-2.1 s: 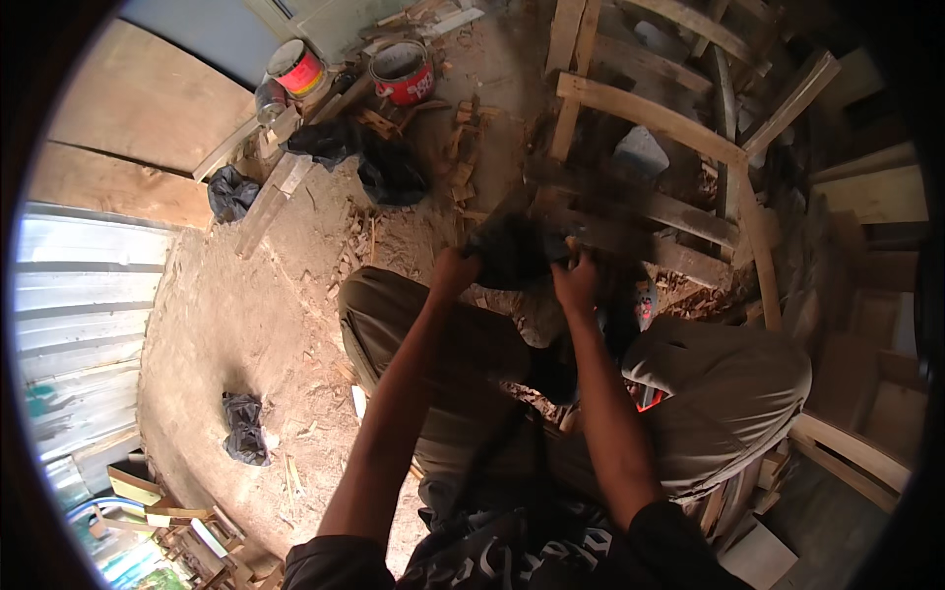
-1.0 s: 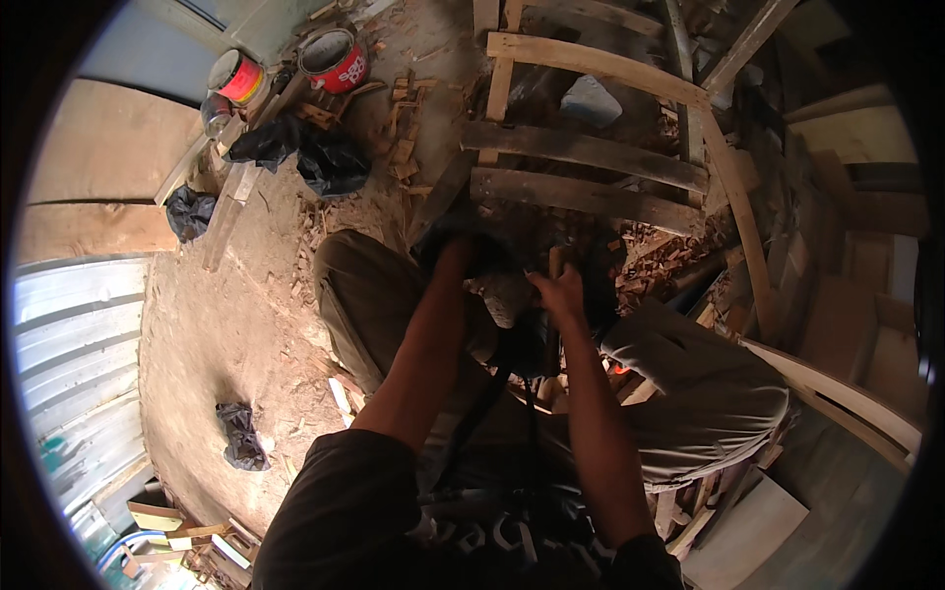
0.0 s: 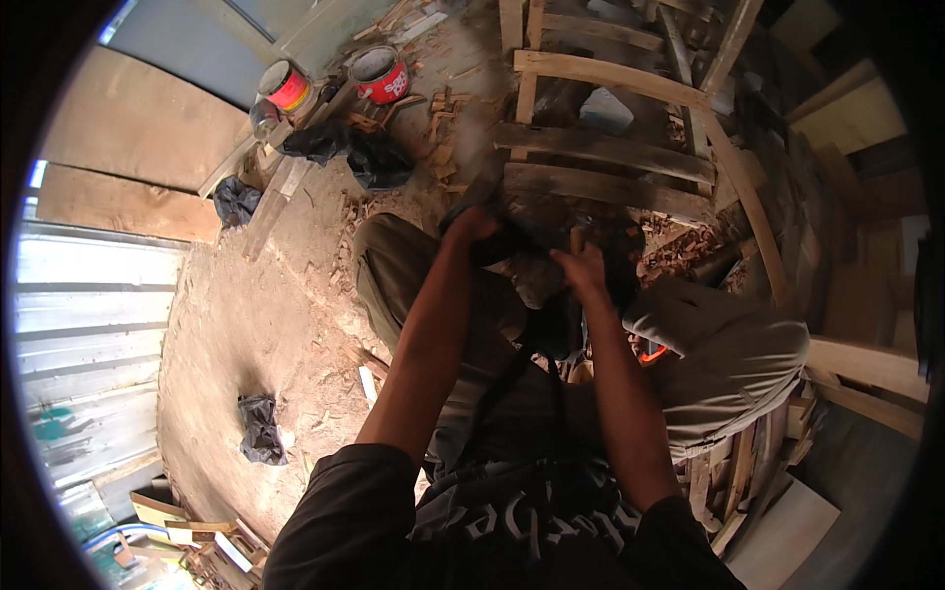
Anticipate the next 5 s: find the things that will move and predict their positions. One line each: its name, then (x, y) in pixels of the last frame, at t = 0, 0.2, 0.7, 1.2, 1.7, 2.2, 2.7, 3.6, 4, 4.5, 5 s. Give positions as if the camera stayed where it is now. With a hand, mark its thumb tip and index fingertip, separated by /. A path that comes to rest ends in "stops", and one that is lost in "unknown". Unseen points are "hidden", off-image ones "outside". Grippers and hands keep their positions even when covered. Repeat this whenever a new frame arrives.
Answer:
wooden-handled claw hammer: (577, 240) (577, 225) (658, 160) (584, 184) (578, 196) (563, 180) (540, 154) (555, 153) (566, 172) (562, 193) (556, 197)
black plastic bag: (496, 239) (491, 233) (476, 206) stops
left hand: (495, 228)/(490, 225) (477, 220)/(474, 217) (482, 21)/(479, 22) (509, 127)/(505, 127) (510, 148)/(509, 143) (511, 153)/(514, 144) (517, 157)/(518, 142) (505, 150)/(503, 137) (470, 141)/(480, 148) (492, 210)/(470, 194) (492, 206)/(472, 197)
right hand: (553, 252)/(575, 251) (554, 236)/(568, 238) (646, 165)/(629, 177) (579, 200)/(577, 212) (573, 208)/(572, 210) (561, 193)/(557, 195) (539, 166)/(539, 167) (553, 167)/(555, 169) (567, 184)/(565, 196) (569, 209)/(577, 192) (565, 216)/(576, 191)

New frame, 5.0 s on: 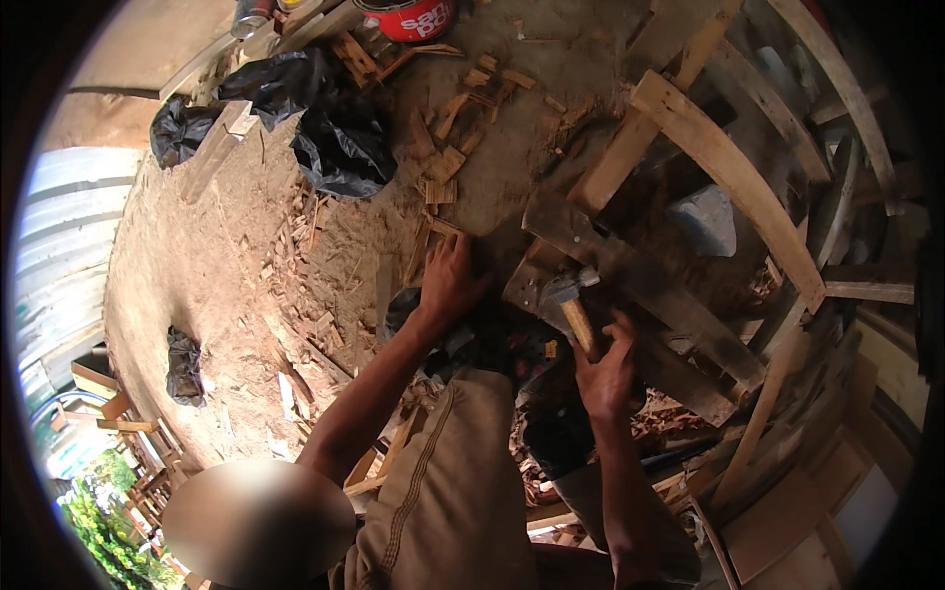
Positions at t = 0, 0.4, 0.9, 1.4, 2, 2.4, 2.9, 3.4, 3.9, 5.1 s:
wooden-handled claw hammer: (577, 320) (573, 318) (576, 323) (568, 322) (576, 317) (702, 439) (680, 462) stops
left hand: (490, 271)/(471, 244) (493, 276)/(476, 247) (497, 278)/(478, 248) (471, 250)/(476, 242) (489, 202)/(495, 206) (540, 222)/(531, 183) (600, 265)/(612, 235) (484, 204)/(496, 185) (457, 204)/(478, 147) (562, 260)/(569, 219)
right hand: (574, 345)/(607, 330) (577, 345)/(606, 335) (581, 349)/(614, 338) (572, 347)/(604, 329) (569, 340)/(606, 326) (678, 433)/(687, 441) (661, 383)/(680, 380) (666, 384)/(683, 395) (673, 387)/(689, 406) (663, 380)/(676, 382)

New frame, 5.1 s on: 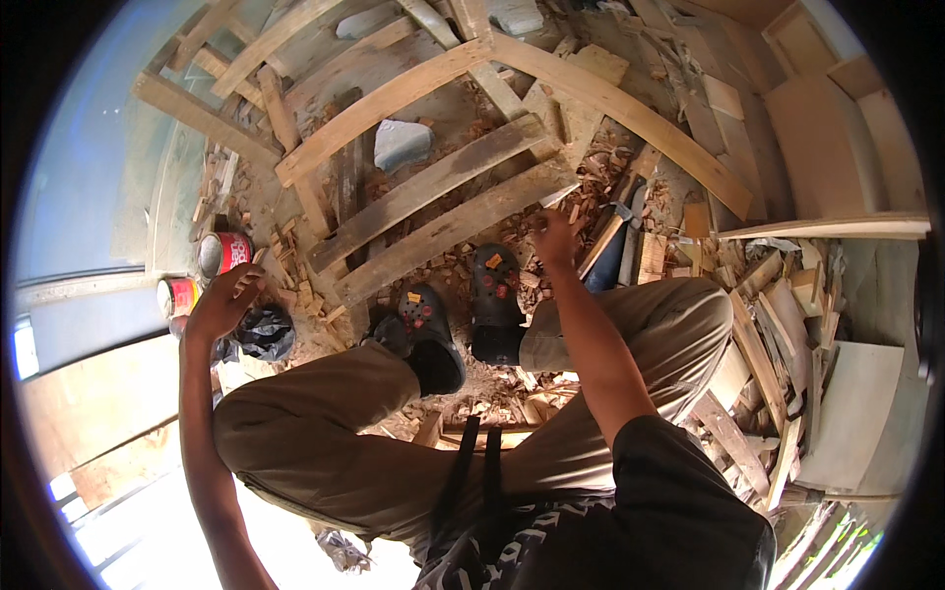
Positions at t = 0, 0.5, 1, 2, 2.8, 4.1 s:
left hand: (260, 285)/(260, 273) (255, 291)/(254, 282) (269, 280)/(267, 269) (268, 288)/(266, 280) (268, 288)/(268, 279) (439, 259)/(425, 223)
right hand: (534, 221)/(546, 208) (519, 227)/(523, 212) (556, 238)/(571, 219) (560, 201)/(567, 201) (584, 204)/(599, 201) (573, 190)/(574, 184)

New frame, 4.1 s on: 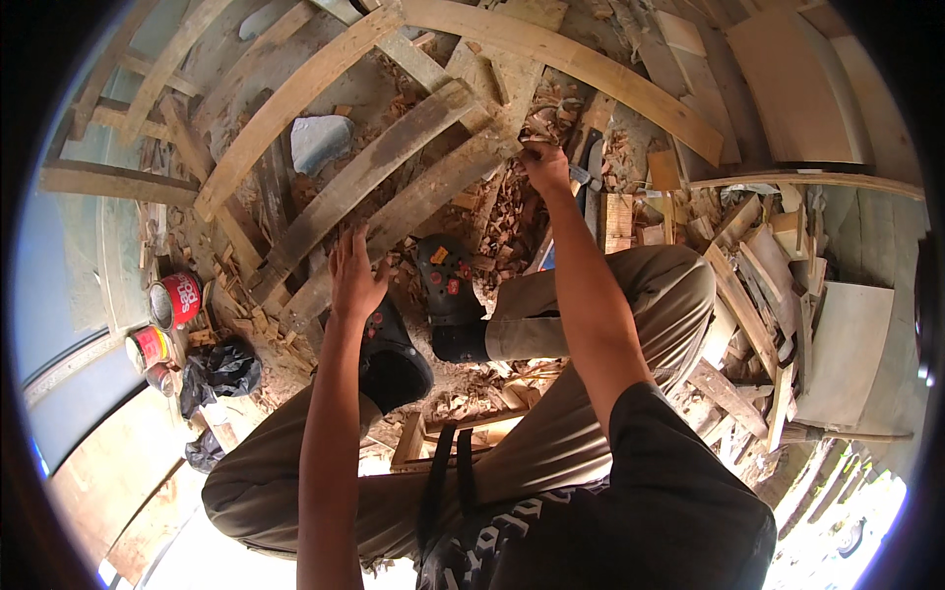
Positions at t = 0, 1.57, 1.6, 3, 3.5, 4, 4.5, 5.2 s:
wooden-handled claw hammer: (574, 190) (574, 190) (588, 189) (217, 383) (216, 372) (221, 358) (204, 373) (222, 372)
left hand: (385, 258)/(362, 222) (402, 264)/(368, 215) (406, 263)/(371, 214) (261, 283)/(274, 280) (268, 274)/(282, 276) (266, 277)/(276, 275) (269, 274)/(281, 272) (271, 283)/(284, 277)
right hand: (523, 152)/(524, 144) (545, 176)/(557, 170) (555, 180)/(570, 174) (313, 326)/(342, 323) (322, 325)/(346, 333) (317, 314)/(354, 323) (309, 331)/(339, 329) (323, 338)/(348, 334)

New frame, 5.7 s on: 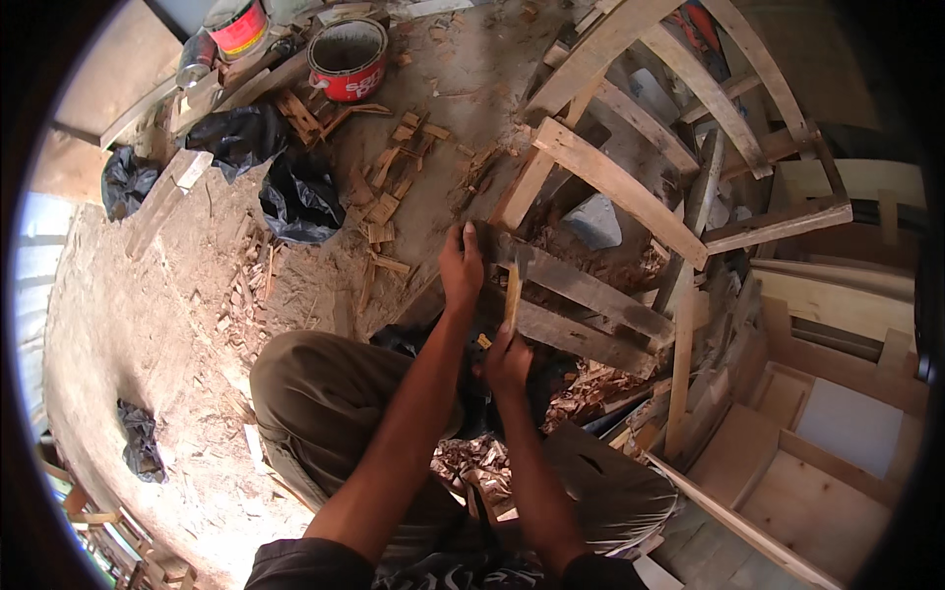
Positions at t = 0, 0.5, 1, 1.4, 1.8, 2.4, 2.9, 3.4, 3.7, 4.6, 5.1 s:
wooden-handled claw hammer: (514, 292) (569, 374) (500, 293) (550, 326) (506, 297) (504, 299) (550, 378) (509, 307) (554, 313) (519, 297) (508, 342)
left hand: (470, 225)/(467, 224) (454, 225)/(457, 230) (446, 228)/(459, 242) (442, 229)/(458, 238) (448, 225)/(462, 232) (447, 231)/(462, 239) (432, 238)/(449, 240) (430, 235)/(443, 237) (426, 235)/(444, 235) (399, 246)/(422, 242) (408, 329)/(400, 333)
right hand: (497, 326)/(500, 340) (516, 356)/(501, 354) (497, 341)/(491, 347) (509, 347)/(494, 354) (502, 338)/(493, 345) (494, 333)/(492, 340) (517, 355)/(498, 359) (496, 340)/(492, 337) (516, 331)/(498, 338) (510, 328)/(503, 327) (495, 373)/(497, 369)

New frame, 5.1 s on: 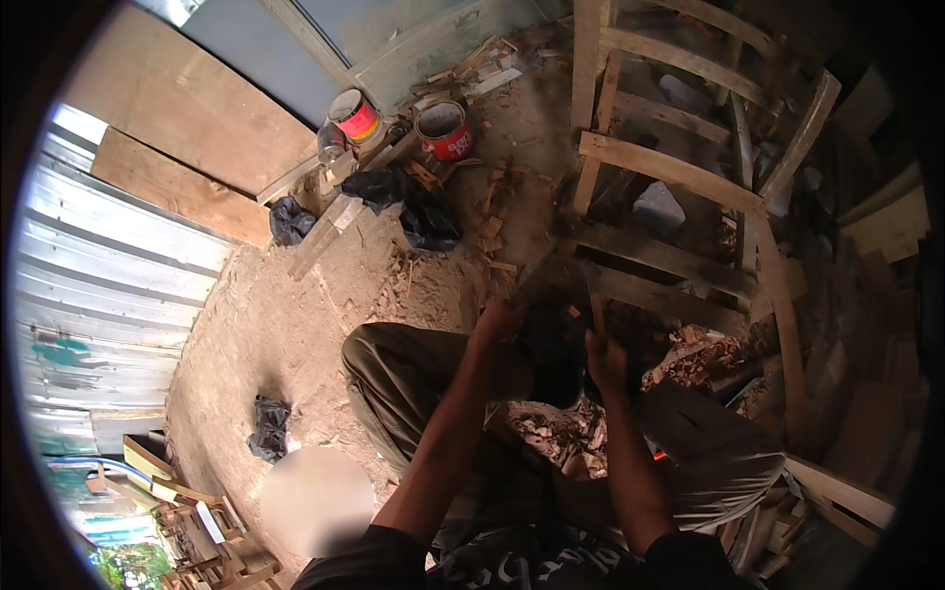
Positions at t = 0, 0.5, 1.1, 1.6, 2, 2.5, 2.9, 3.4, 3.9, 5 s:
wooden-handled claw hammer: (596, 310) (608, 317) (610, 331) (611, 331) (612, 331) (627, 313) (853, 288) (834, 360) (751, 358) (757, 347)
small metal nail: hidden hidden hidden hidden hidden hidden (569, 215) (802, 232) (739, 253) (720, 269)
left hand: (517, 312)/(512, 319) (531, 338)/(530, 333) (543, 318)/(544, 312) (537, 329)/(534, 331) (538, 319)/(536, 316) (517, 290)/(517, 283) (557, 216)/(573, 180) (812, 234)/(809, 205) (740, 254)/(739, 246) (719, 268)/(721, 262)
right hand: (587, 334)/(593, 341) (593, 348)/(608, 359) (596, 362)/(609, 373) (599, 361)/(611, 382) (595, 361)/(608, 374) (608, 342)/(617, 363) (812, 329)/(788, 356) (813, 372)/(789, 386) (731, 365)/(719, 376) (752, 360)/(741, 351)

